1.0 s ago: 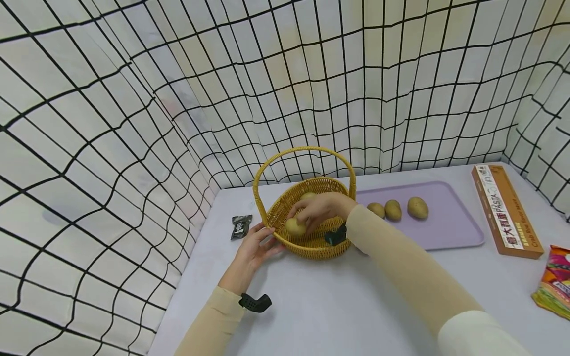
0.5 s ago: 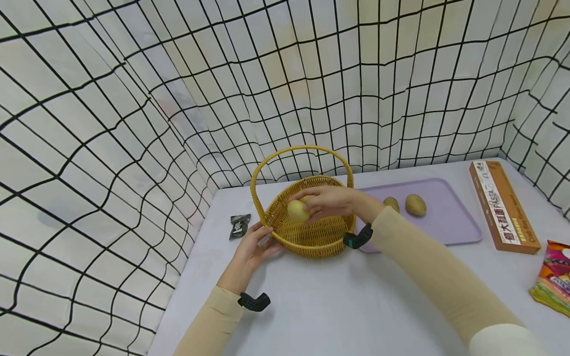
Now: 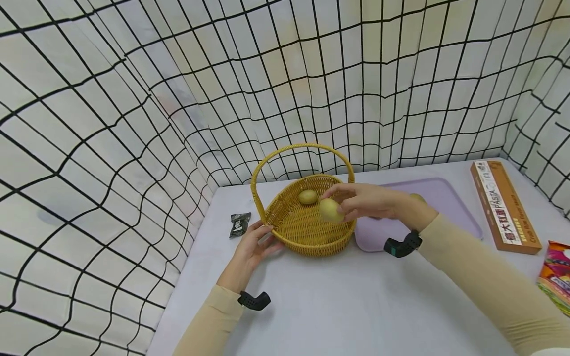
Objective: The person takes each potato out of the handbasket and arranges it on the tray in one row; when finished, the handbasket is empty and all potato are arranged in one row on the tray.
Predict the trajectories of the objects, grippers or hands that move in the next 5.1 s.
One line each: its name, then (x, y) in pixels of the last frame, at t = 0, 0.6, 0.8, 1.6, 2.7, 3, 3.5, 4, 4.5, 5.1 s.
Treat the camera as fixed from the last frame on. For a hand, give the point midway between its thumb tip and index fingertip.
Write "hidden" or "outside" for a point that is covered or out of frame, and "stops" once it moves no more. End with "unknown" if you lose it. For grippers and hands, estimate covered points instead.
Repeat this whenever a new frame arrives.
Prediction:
pale yellow potato: (330, 211) (384, 194) (396, 194) (429, 195) (428, 202) stops
right hand: (320, 205) (372, 193) (381, 191) (413, 193) (415, 191) (413, 188) (385, 185) (342, 197) (314, 199) (299, 194)

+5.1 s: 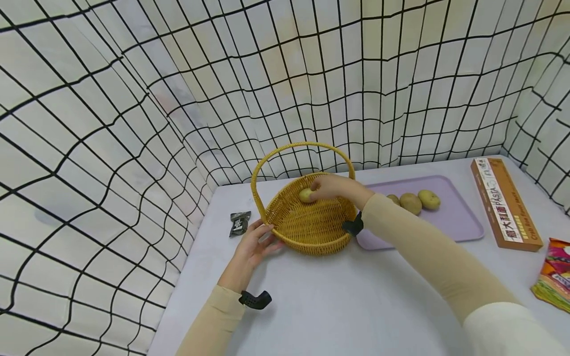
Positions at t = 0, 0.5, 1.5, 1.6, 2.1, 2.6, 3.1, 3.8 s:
small oval yellow-brown potato: (307, 196) (307, 196) (289, 214) (290, 218) (292, 221) (297, 219) (307, 217) (351, 209)
right hand: (299, 193) (289, 188) (277, 211) (277, 212) (280, 216) (282, 212) (292, 212) (338, 206)

